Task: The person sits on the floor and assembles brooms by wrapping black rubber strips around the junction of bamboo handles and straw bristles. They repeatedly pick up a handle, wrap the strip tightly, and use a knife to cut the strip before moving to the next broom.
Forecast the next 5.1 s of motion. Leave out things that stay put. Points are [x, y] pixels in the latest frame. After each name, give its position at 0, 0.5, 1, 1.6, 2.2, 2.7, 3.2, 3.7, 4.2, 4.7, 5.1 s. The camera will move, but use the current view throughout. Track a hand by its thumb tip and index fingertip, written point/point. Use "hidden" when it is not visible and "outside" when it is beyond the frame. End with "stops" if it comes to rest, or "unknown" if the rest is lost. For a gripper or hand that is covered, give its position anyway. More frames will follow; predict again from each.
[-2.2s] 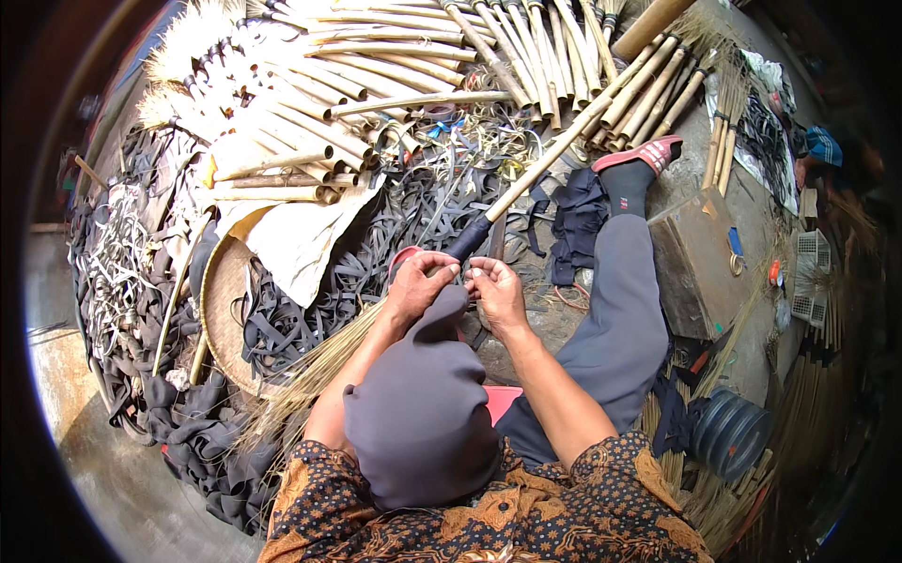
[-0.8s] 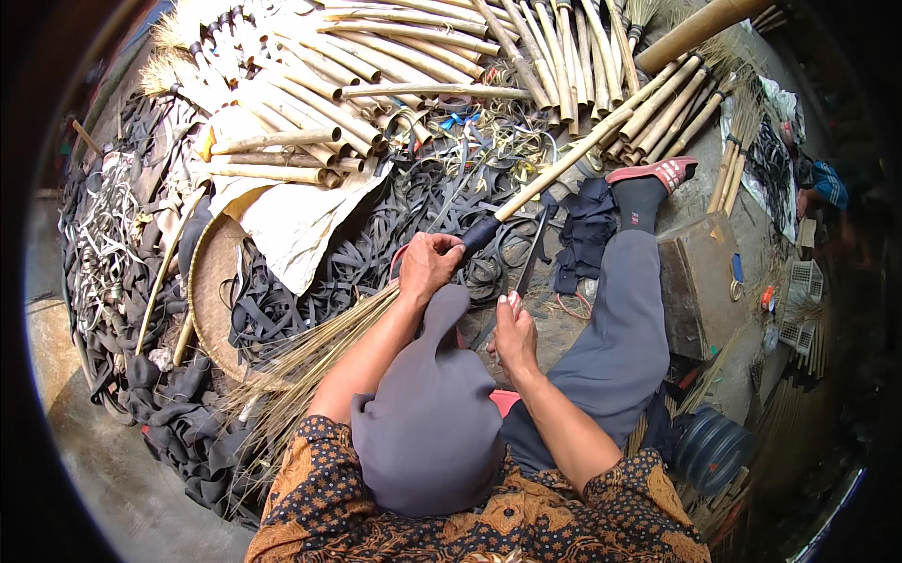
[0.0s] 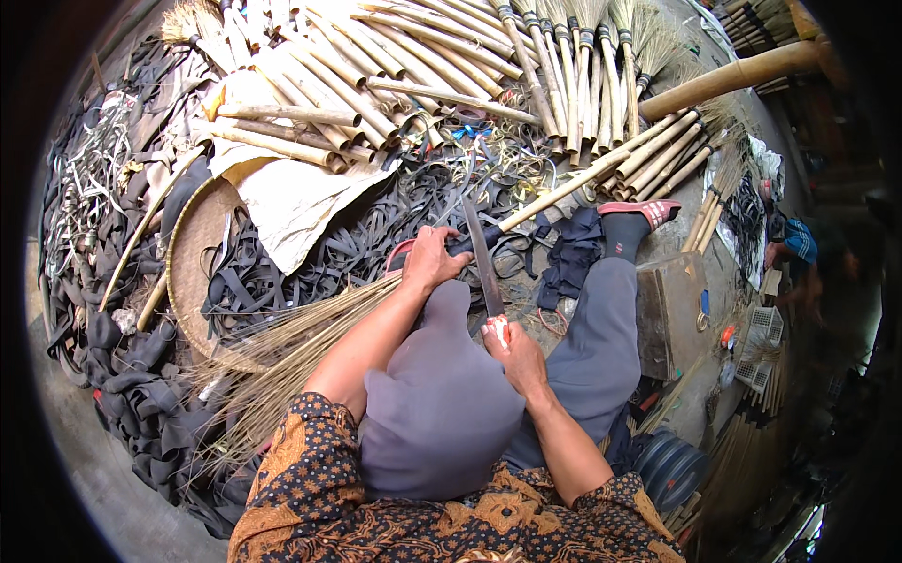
straw broom with bamboo handle: [471, 242] [467, 250] [466, 248] [474, 243] [389, 213] [276, 157] [269, 27] outside stops
long knife with red and white handle: [488, 279] [493, 275] [483, 282] [480, 290] [522, 318] stops
left hand: [465, 257]/[449, 235] [444, 260]/[441, 257] [444, 259]/[441, 258] [453, 268]/[440, 258] [373, 208]/[356, 216] [548, 304]/[537, 182] [652, 436]/[668, 394] [679, 438]/[680, 387] [571, 458]/[583, 423] [594, 452]/[601, 414] [581, 444]/[587, 407]
right hand: [484, 329]/[503, 336] [487, 331]/[508, 338] [482, 333]/[502, 340] [482, 343]/[501, 348] [562, 290]/[602, 269] [502, 322]/[514, 318] [416, 264]/[432, 254] [420, 272]/[428, 259] [543, 283]/[540, 287] [559, 256]/[567, 252] [556, 243]/[561, 236]

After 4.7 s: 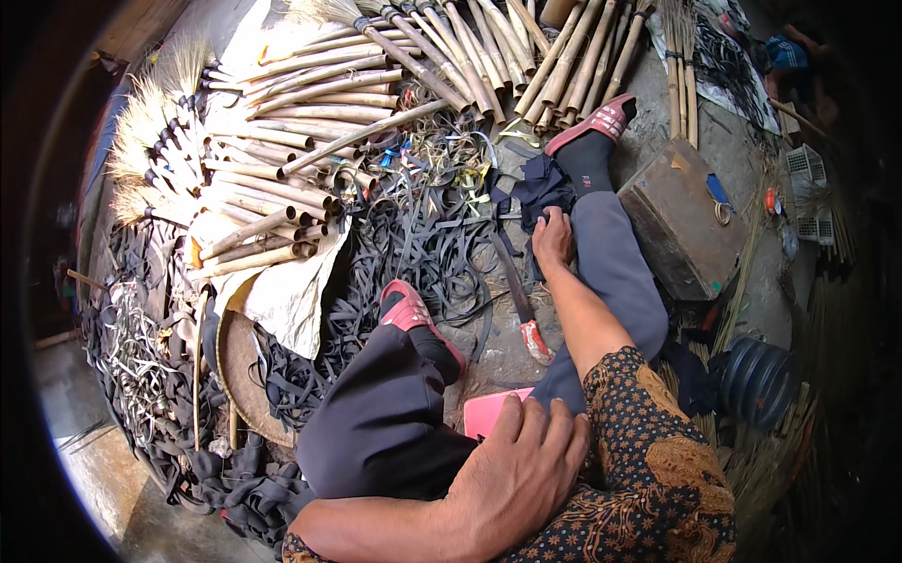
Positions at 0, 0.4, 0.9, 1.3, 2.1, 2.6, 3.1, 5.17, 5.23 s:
wide black rubber strip: [543, 204] [534, 191] [549, 182] [597, 244] [539, 257] [557, 267] [556, 254] [553, 360] [536, 358]
straw broom with bamboo handle: hidden hidden hidden [393, 13] [393, 13] [393, 13] [393, 13] [400, 185] [400, 212]
left hand: [565, 464]/[571, 418] [550, 457]/[554, 413] [571, 414]/[566, 372] [570, 325]/[551, 294] [499, 265]/[523, 214] [450, 162]/[457, 162] [472, 116]/[465, 127] [371, 270]/[344, 243] [385, 282]/[361, 258]
right hand: [538, 219]/[544, 211] [529, 207]/[531, 197] [580, 151]/[581, 152] [646, 190]/[639, 178] [585, 267]/[540, 265] [565, 249]/[559, 246] [556, 278]/[560, 276] [570, 344]/[566, 336] [550, 340]/[545, 332]

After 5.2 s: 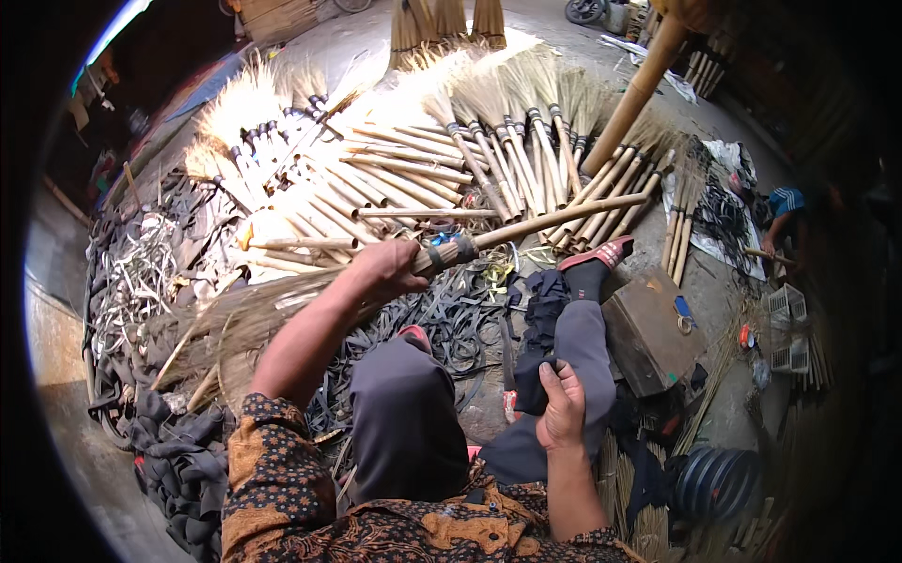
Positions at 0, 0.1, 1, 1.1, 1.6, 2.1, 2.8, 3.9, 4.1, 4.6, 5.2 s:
wide black rubber strip: [533, 380] [520, 379] [462, 341] [468, 344] [467, 346] [465, 350] [458, 351] [468, 338] [464, 318] [490, 272] [471, 238]
straw broom with bamboo handle: [448, 255] [439, 277] [461, 341] [464, 346] [462, 341] [460, 340] [458, 344] [469, 347] [466, 331] [449, 282] [472, 234]
left hand: [423, 286]/[410, 264] [422, 307]/[409, 286] [449, 364]/[436, 339] [450, 366]/[440, 346] [450, 360]/[442, 331] [447, 360]/[438, 333] [438, 347]/[448, 348] [446, 355]/[437, 339] [444, 339]/[435, 318] [420, 301]/[422, 271] [431, 267]/[442, 229]
right hand: [548, 366]/[546, 362] [534, 363]/[531, 358] [472, 330]/[468, 332] [477, 332]/[472, 334] [476, 338]/[471, 340] [469, 363]/[472, 363] [462, 358]/[463, 358] [473, 369]/[478, 359] [459, 289]/[469, 301] [543, 265]/[527, 244] [476, 252]/[488, 227]

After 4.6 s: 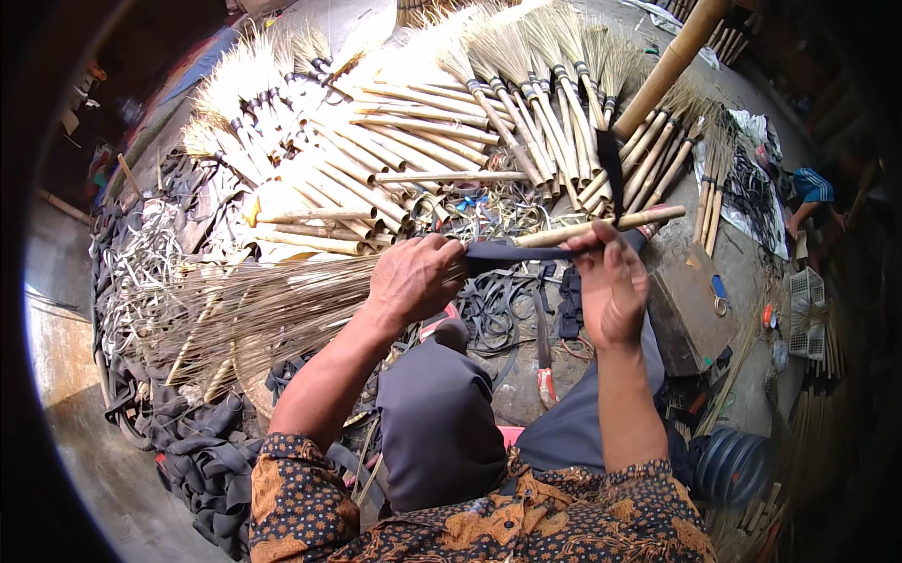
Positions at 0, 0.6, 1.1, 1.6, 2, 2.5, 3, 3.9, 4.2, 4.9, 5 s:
wide black rubber strip: [543, 253] [527, 218] [508, 279] [501, 334] [495, 320] [489, 315] [489, 311] [493, 317] [505, 320] stops
straw broom with bamboo handle: [482, 255] [534, 218] [487, 258] [488, 320] [487, 309] [485, 310] [483, 309] [490, 315] stops
left hand: [459, 283]/[460, 249] [483, 255]/[499, 211] [469, 288]/[458, 261] [472, 334]/[467, 315] [483, 327]/[468, 303] [480, 328]/[468, 306] [472, 332]/[461, 317] [485, 337]/[493, 316] [483, 342]/[496, 318] [491, 340]/[489, 308] [491, 337]/[488, 305]
right hand: [607, 251]/[587, 225] [532, 233]/[540, 202] [540, 278]/[538, 288] [521, 335]/[517, 347] [511, 319]/[508, 331] [498, 309]/[494, 320] [500, 322]/[500, 327] [506, 322]/[507, 331] [518, 322]/[518, 326] stops

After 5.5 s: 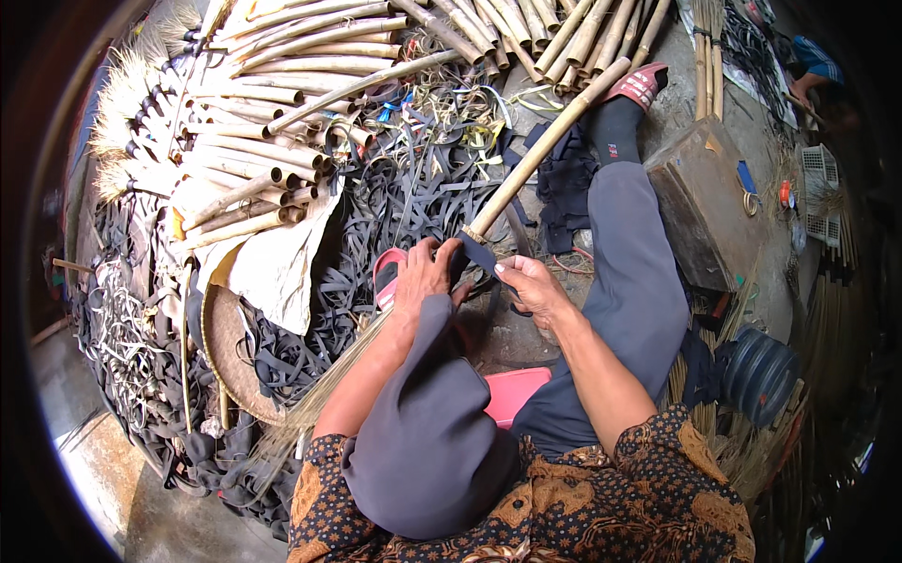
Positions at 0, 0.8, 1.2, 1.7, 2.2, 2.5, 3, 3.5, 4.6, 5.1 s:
wide black rubber strip: [476, 253] [474, 253] [466, 253] [469, 251] [466, 254] [457, 257] [451, 253] [452, 267] stops
straw broom with bamboo handle: [459, 251] [459, 251] [456, 255] [458, 255] [456, 256] [451, 259] [443, 253] [449, 270] stops
left hand: [461, 278]/[452, 238] [463, 277]/[464, 245] [460, 275]/[447, 232] [464, 270]/[456, 242] [458, 274]/[444, 234] [460, 278]/[438, 246] [449, 274]/[427, 245] [460, 290]/[458, 279] [458, 290]/[451, 275] [456, 282]/[432, 251]
right hand: [495, 266]/[495, 270] [491, 262]/[490, 265] [495, 261]/[491, 261] [490, 255]/[487, 262] [491, 254]/[489, 258] [482, 257]/[480, 264] [462, 260]/[459, 268] [472, 260]/[473, 275] [458, 268]/[458, 279] [459, 268]/[458, 278]

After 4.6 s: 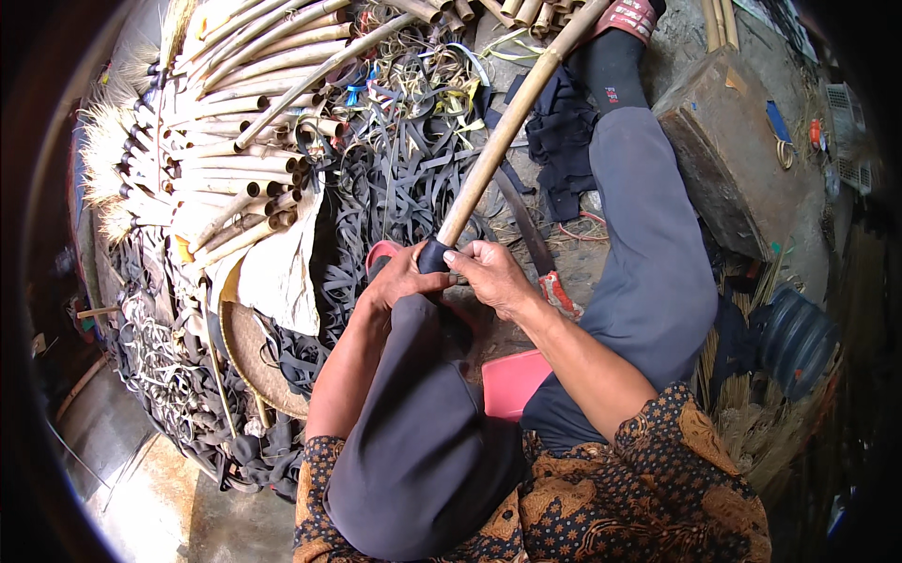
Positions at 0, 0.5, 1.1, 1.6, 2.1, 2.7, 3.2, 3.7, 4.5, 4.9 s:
wide black rubber strip: [434, 258] [437, 253] [439, 249] [438, 255] [433, 254] [439, 255] [437, 249] [416, 244] [405, 245] [416, 241]
straw broom with bamboo handle: [433, 259] [434, 256] [428, 251] [432, 256] [431, 257] [438, 257] [436, 252] [414, 247] [404, 248] [415, 244]
left hand: [452, 280]/[446, 261] [449, 270]/[420, 239] [442, 270]/[414, 237] [446, 276]/[421, 232] [445, 271]/[423, 242] [444, 262]/[434, 240] [449, 251]/[432, 239] [419, 233]/[406, 228] [409, 233]/[402, 227] [423, 233]/[408, 222]
right hand: [449, 255]/[451, 266] [450, 255]/[452, 264] [467, 262]/[471, 273] [461, 265]/[464, 278] [458, 260]/[459, 270] [456, 254]/[462, 260] [466, 243]/[469, 249] [722, 258]/[714, 258] [647, 244]/[650, 241] [692, 244]/[687, 247]

